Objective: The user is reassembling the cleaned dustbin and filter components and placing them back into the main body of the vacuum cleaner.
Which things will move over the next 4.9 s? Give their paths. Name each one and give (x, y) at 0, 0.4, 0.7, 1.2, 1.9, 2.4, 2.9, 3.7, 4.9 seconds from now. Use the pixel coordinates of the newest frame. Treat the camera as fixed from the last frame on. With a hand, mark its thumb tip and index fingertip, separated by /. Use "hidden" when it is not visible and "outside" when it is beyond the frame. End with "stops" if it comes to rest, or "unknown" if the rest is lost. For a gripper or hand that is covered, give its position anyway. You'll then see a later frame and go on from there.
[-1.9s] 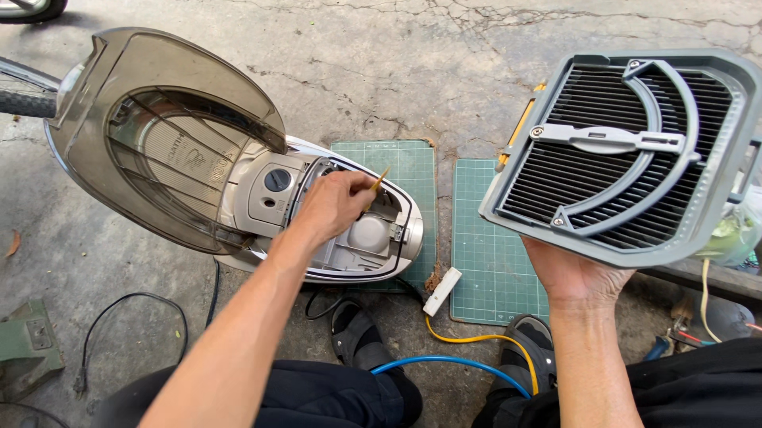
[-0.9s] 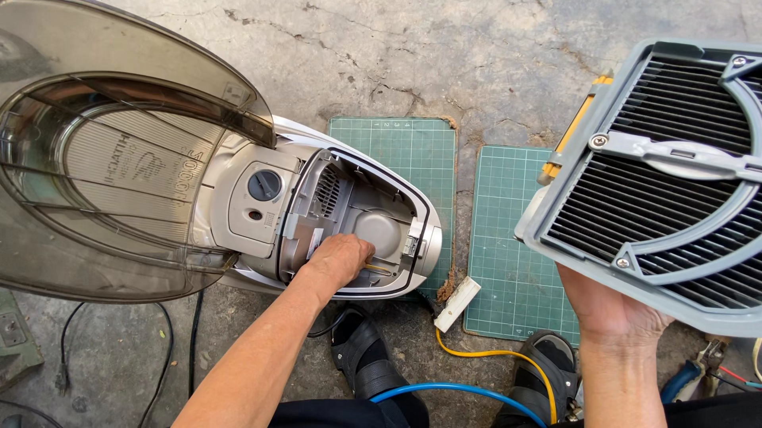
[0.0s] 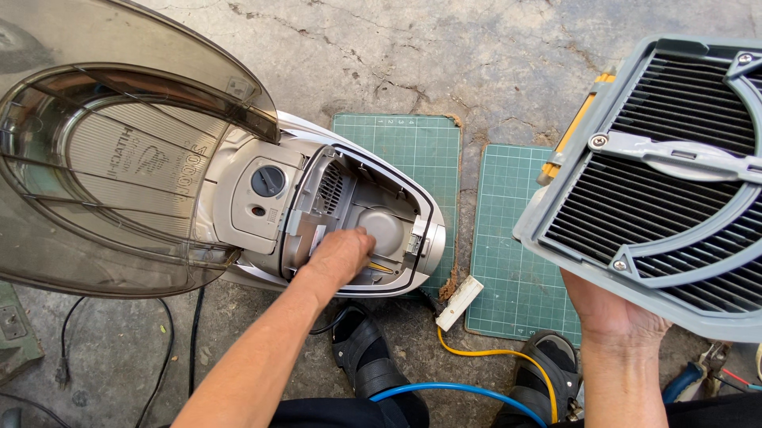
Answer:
grey dustbin with pleated filter: (661, 178) (655, 167) (710, 193) (711, 258) (443, 258) (381, 258) (373, 251) (388, 249) (397, 252)
left hand: (364, 271)/(368, 268) (360, 217)/(350, 231) (255, 255)/(278, 226) (267, 332)/(268, 272) unknown
right hand: (678, 207)/(650, 163) (676, 214)/(639, 161) (726, 242)/(692, 184) outside/(678, 235) (533, 255)/(475, 210) (472, 239)/(449, 208) (452, 248)/(431, 221) (453, 254)/(437, 232) (455, 265)/(436, 239)

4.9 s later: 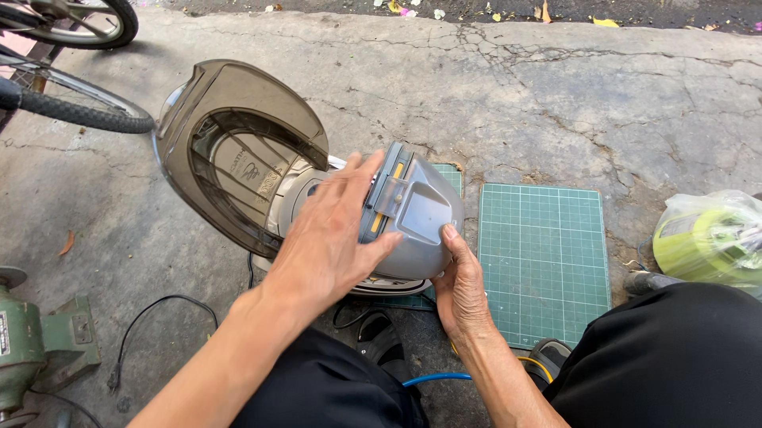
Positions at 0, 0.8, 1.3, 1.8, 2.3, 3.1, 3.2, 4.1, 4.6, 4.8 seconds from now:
grey dustbin with pleated filter: (407, 216) (419, 211) (422, 216) (420, 220) (386, 191) (378, 213) (372, 216) (374, 219) (378, 216) (379, 212)
left hand: (397, 248)/(379, 161) (464, 293)/(417, 219) (464, 297)/(432, 215) (382, 256)/(367, 256) (363, 184)/(347, 157) (370, 209)/(347, 189) (365, 215)/(334, 195) (360, 224)/(337, 201) (362, 222)/(339, 196) (363, 217)/(341, 191)
right hand: (450, 237)/(437, 227) (457, 240)/(461, 256) (463, 244)/(461, 243) (466, 244)/(454, 242) (417, 201)/(417, 197) (395, 219)/(405, 220) (388, 221)/(397, 226) (444, 245)/(440, 244) (431, 262)/(430, 249) (431, 262)/(429, 251)

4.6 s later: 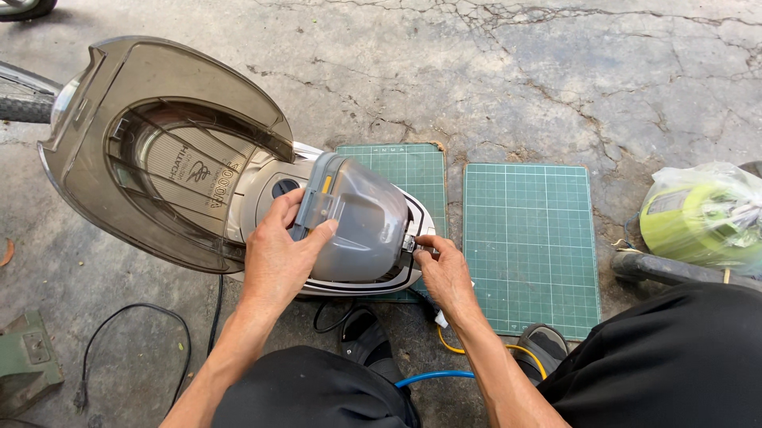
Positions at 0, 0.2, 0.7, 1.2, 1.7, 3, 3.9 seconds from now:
left hand: (336, 229)/(308, 198) (337, 223)/(310, 192) (336, 230)/(308, 205) (343, 241)/(316, 213) (357, 257)/(340, 221) (396, 276)/(406, 215) (380, 282)/(401, 219)
right hand: (417, 260)/(414, 245) (417, 260)/(414, 247) (414, 262)/(413, 247) (416, 264)/(415, 249) (414, 263)/(414, 246) (404, 235)/(426, 233) (419, 241)/(426, 236)

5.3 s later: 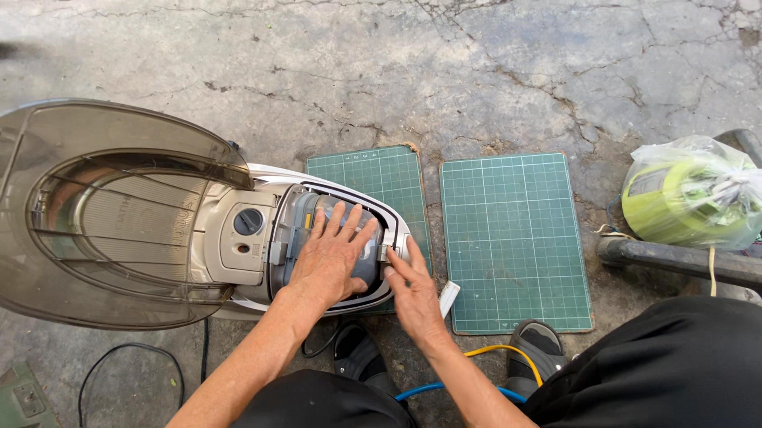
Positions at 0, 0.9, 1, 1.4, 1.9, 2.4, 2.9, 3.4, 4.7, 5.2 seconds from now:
smoky translucent vacuum lid: (114, 214) (114, 214) (114, 214) (114, 214) (110, 204) (129, 202) (326, 241) (329, 247) (336, 242) (337, 239)
left hand: (366, 294)/(375, 227) (372, 254)/(385, 237) (362, 255)/(369, 224) (205, 321)/(191, 298) (96, 308)/(50, 255) (148, 305)/(56, 272) (342, 323)/(322, 285) (347, 321)/(337, 287) (326, 292)/(279, 254) (332, 295)/(279, 256)
right hand: (389, 273)/(387, 251) (407, 288)/(415, 264) (407, 290)/(413, 263) (388, 309)/(383, 277) (389, 307)/(388, 276) (389, 272)/(396, 248) (424, 248)/(408, 223) (415, 288)/(411, 254) (385, 310)/(395, 269) (403, 254)/(401, 248)

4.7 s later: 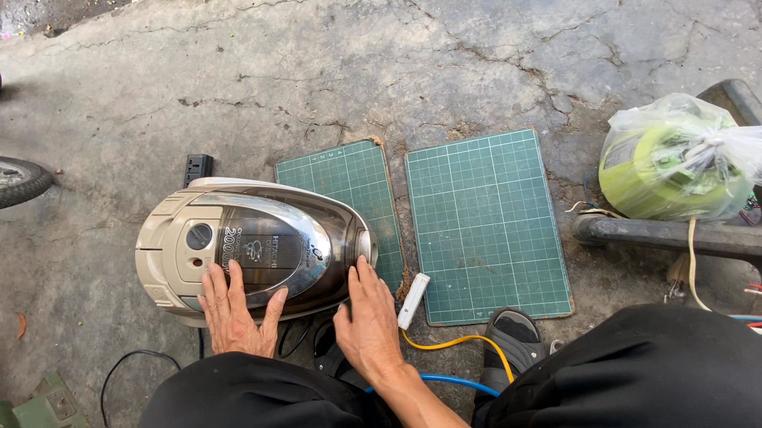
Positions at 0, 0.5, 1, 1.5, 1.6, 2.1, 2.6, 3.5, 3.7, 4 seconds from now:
smoky translucent vacuum lid: (289, 252) (286, 250) (253, 258) (22, 259) (22, 255) (48, 248) (43, 257) stops
left hand: (282, 302)/(231, 270) (286, 305)/(228, 272) (295, 333)/(212, 280) (83, 334)/(41, 321) (90, 329)/(53, 318) (128, 311)/(144, 301) (252, 340)/(245, 320) (235, 310)/(215, 291) (239, 296)/(212, 299) (252, 269)/(215, 283)
right hand: (344, 314)/(354, 272) (353, 259)/(360, 250) (330, 236)/(328, 250) (336, 245)/(344, 225) (321, 249)/(336, 226) (321, 287)/(338, 265) (261, 301)/(266, 259) (278, 297)/(287, 254) (316, 340)/(327, 291) (419, 326)/(409, 273)

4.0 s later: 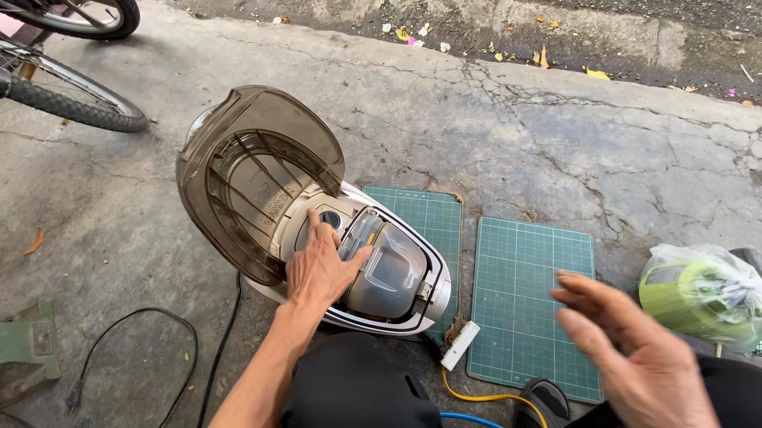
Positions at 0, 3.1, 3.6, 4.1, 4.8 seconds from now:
small grey plastic clip: hidden outside outside (379, 241) (351, 268)
left hand: (368, 254)/(332, 254) (435, 254)/(442, 236) (390, 274)/(393, 248) (343, 283)/(349, 270) (346, 281)/(347, 265)
right hand: (566, 328)/(561, 287) outside outside (379, 257)/(378, 242) (367, 278)/(363, 249)

